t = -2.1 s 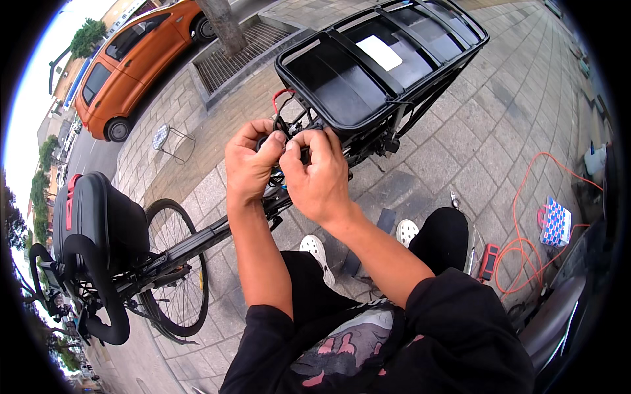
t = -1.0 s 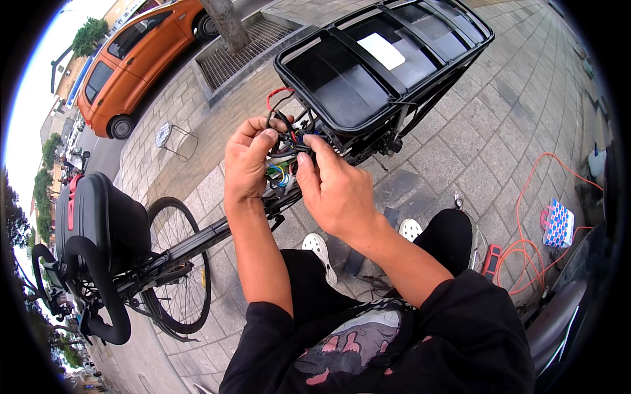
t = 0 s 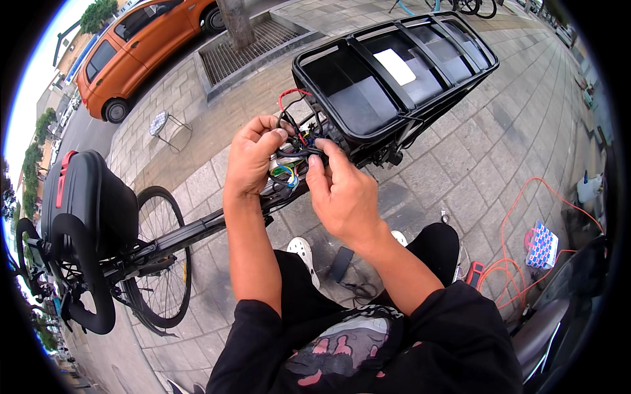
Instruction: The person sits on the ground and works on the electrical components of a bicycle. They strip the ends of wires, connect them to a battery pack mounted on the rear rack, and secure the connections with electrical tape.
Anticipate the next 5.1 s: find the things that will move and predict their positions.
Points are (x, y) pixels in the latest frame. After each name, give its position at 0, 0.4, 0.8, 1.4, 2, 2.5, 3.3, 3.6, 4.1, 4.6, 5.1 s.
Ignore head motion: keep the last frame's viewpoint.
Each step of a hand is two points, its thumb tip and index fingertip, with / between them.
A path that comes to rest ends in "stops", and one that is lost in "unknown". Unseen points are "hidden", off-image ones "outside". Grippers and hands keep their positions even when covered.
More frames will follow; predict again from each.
left hand: (281, 133)/(282, 126) (283, 132)/(285, 125) (280, 134)/(284, 125) (291, 130)/(288, 126) (294, 129)/(289, 126) (301, 125)/(298, 121) (301, 113)/(297, 119) (298, 113)/(293, 117) (295, 111)/(292, 117) stops
right hand: (313, 162)/(322, 144) (317, 160)/(324, 144) (322, 171)/(321, 154) (318, 182)/(312, 152) (324, 145)/(329, 146) (319, 136)/(320, 137) (315, 145)/(318, 148) (319, 145)/(319, 148) stops

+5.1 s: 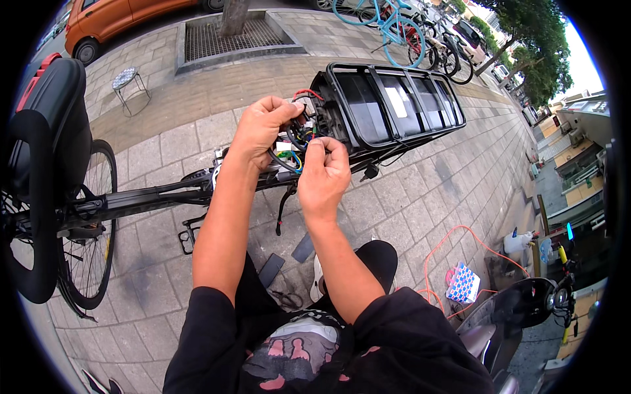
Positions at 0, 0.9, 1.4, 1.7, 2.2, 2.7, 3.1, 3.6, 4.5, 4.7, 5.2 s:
bundle of black and colored wires: (295, 137) (286, 133) (290, 136) (290, 136) (292, 136) (303, 143) (302, 144) (299, 150) (304, 149) (304, 155) (304, 162)
left hand: (300, 104)/(293, 110) (290, 96)/(293, 101) (291, 101)/(296, 102) (293, 102)/(298, 100) (294, 105)/(297, 100) (298, 130)/(305, 128) (302, 130)/(306, 122) (308, 134)/(312, 126) (312, 128)/(316, 121) (314, 134)/(318, 125) (313, 144)/(314, 135)
right hand: (316, 141)/(312, 146) (304, 130)/(304, 134) (310, 137)/(306, 137) (314, 137)/(309, 138) (317, 138)/(313, 137) (320, 141)/(314, 138) (321, 139)/(314, 137) (315, 141)/(310, 133) (322, 146)/(314, 141) stops

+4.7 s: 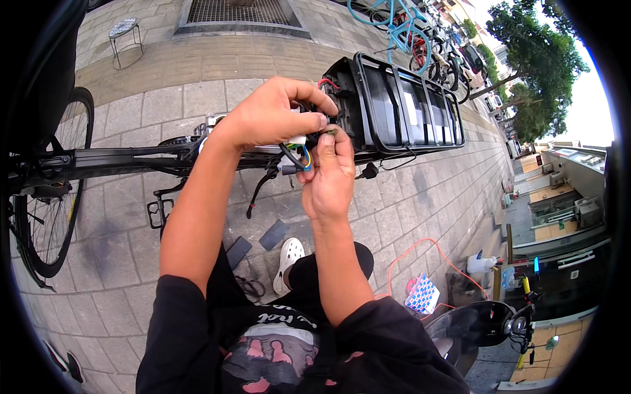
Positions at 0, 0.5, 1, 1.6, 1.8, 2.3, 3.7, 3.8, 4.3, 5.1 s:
bundle of black and colored wires: (306, 141) (305, 148) (297, 140) (286, 131) (282, 130) (286, 125) (297, 123) (294, 123) (296, 122) (298, 120)
left hand: (324, 121)/(328, 113) (320, 131)/(322, 122) (311, 121)/(306, 119) (300, 110)/(300, 112) (298, 111)/(298, 109) (295, 108)/(298, 104) (308, 99)/(307, 100) (305, 96)/(303, 100) (299, 97)/(299, 101) (303, 97)/(307, 95)
right hand: (329, 135)/(321, 127) (327, 133)/(319, 123) (317, 128)/(312, 123) (298, 121)/(302, 122) (300, 121)/(304, 122) (300, 122)/(302, 123) (317, 128)/(317, 127) (315, 126)/(312, 126) (320, 128)/(316, 130) (319, 128)/(317, 128)

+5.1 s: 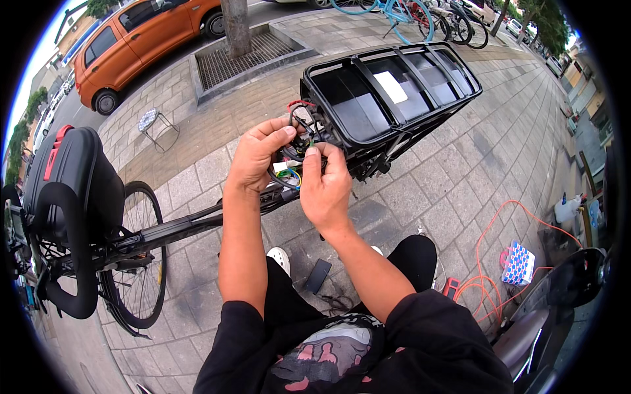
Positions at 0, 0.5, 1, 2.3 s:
left hand: (291, 129)/(296, 124) (299, 113)/(296, 121) (288, 114)/(287, 113) (290, 117)/(286, 112)

